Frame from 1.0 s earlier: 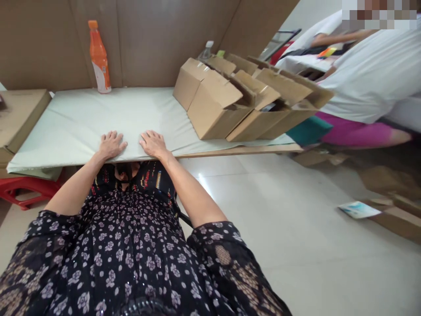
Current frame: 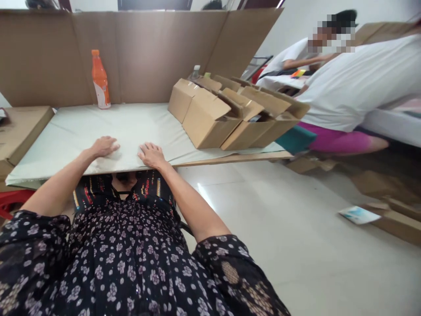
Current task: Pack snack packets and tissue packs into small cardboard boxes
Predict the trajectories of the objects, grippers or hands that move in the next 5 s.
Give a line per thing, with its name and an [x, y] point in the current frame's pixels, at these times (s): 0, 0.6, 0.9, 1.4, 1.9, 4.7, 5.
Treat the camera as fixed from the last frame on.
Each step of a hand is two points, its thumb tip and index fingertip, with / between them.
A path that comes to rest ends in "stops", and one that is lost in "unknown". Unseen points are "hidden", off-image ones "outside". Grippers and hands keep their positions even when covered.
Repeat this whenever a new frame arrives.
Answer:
right hand: [139, 154]/[139, 148] [139, 159]/[139, 151] [139, 161]/[137, 153] [157, 145]/[155, 141] [207, 106]/[210, 96] [133, 114]/[131, 116] [154, 120]/[152, 121]

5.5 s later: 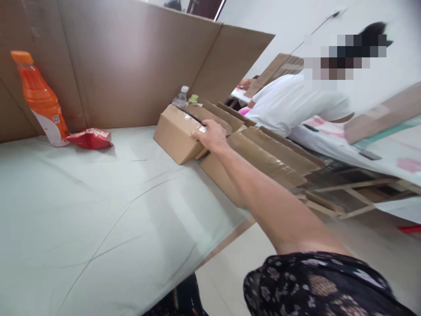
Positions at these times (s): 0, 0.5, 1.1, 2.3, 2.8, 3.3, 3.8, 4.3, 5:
small cardboard box: [181, 133] [168, 170] [162, 230] hidden hidden hidden hidden hidden hidden
small cardboard box: [212, 118] [212, 118] [212, 118] [212, 118] [212, 118] [203, 129] [185, 158] [197, 187] [170, 250]
white Super Meal packet: hidden hidden hidden [108, 168] [101, 169] [101, 169] [102, 166] [110, 132] [108, 143]
large red snack packet: hidden hidden hidden [90, 171] [85, 183] [85, 183] [85, 178] [100, 148] [101, 142]
clear multicolored snack bag: hidden hidden hidden hidden hidden hidden hidden [171, 186] [149, 235]
right hand: [194, 133]/[199, 124] [178, 170]/[178, 174] [169, 240]/[149, 220] [99, 157]/[102, 160] [154, 142]/[149, 135] [197, 115]/[205, 124] [197, 155]/[201, 161] [205, 209]/[201, 215] [178, 248]/[158, 241]

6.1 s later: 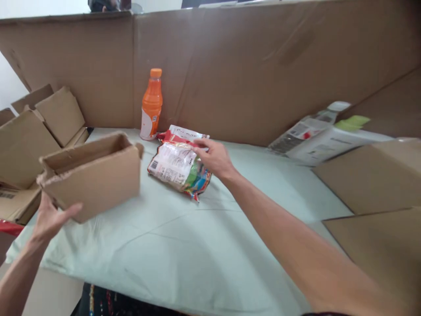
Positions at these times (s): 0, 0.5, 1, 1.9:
small cardboard box: [92, 178] [110, 151] [126, 126] [126, 126]
small cardboard box: [382, 255] [382, 255] outside [267, 299]
clear multicolored snack bag: [179, 169] [180, 160] stops
right hand: [194, 150]/[188, 146] [308, 207]/[298, 199] outside [285, 312]/[246, 262]

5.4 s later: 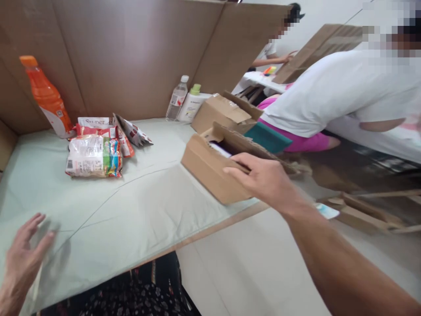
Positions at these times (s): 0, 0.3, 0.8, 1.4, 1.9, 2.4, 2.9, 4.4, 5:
small cardboard box: [220, 165] [138, 206] [134, 224] [129, 227] [128, 229] [117, 225] [119, 227] [122, 227] [124, 227]
purple tissue pack: hidden [148, 210] [142, 232] [143, 226] [136, 230] [184, 141] [153, 164] [116, 166] [116, 166]
purple tissue pack: hidden [122, 211] [104, 232] [104, 232] [104, 232] [104, 232] [104, 232] [111, 233] [116, 222]
left hand: [51, 231]/[44, 217] [99, 251]/[75, 200] [104, 266]/[87, 202] [95, 275]/[88, 205] [104, 268]/[88, 205] [95, 264]/[81, 204] [91, 272]/[82, 204] [96, 272]/[86, 203] [97, 264]/[87, 202]
right hand: [222, 165]/[226, 166] [161, 222]/[162, 226] [151, 244]/[126, 218] [150, 228]/[127, 215] [145, 231]/[127, 227] [196, 117]/[200, 111] [148, 152]/[149, 145] [126, 212]/[112, 209] [136, 218]/[116, 199]

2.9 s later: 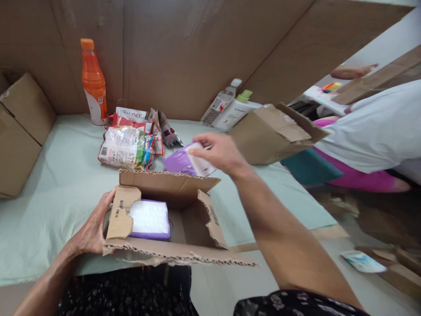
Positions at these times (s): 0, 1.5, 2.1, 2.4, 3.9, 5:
small cardboard box: [166, 219] [162, 227] [168, 229] [164, 220] [177, 216] [184, 220]
purple tissue pack: [189, 162] [168, 161] stops
purple tissue pack: [149, 220] [156, 224] [172, 214] [201, 179] [222, 166] hidden
left hand: [121, 254]/[117, 188] [127, 255]/[120, 188] [128, 249]/[120, 188] [127, 241]/[118, 187] [127, 238]/[118, 188] [132, 243]/[124, 191]
right hand: [187, 149]/[188, 142] [165, 206]/[148, 200] [180, 215]/[163, 190] [222, 179]/[223, 157] [230, 175]/[233, 183] unknown

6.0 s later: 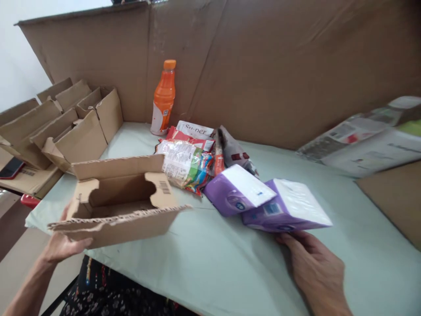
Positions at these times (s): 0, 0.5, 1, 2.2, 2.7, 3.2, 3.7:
small cardboard box: [118, 204] [115, 146] [139, 117] stops
purple tissue pack: [289, 206] [286, 206] [280, 202] [285, 201] [286, 196] [291, 191] [298, 185]
left hand: [93, 235]/[82, 197] [107, 165]/[82, 149] [123, 161]/[122, 156] [145, 149]/[133, 123] [182, 203]/[196, 185] [215, 195]/[223, 171] [223, 206]/[237, 183]
right hand: [281, 233]/[284, 231] [279, 231]/[279, 229] [280, 227]/[277, 225] [278, 225]/[276, 219] [273, 214]/[273, 216] [278, 209]/[281, 211] [289, 212]/[287, 204]

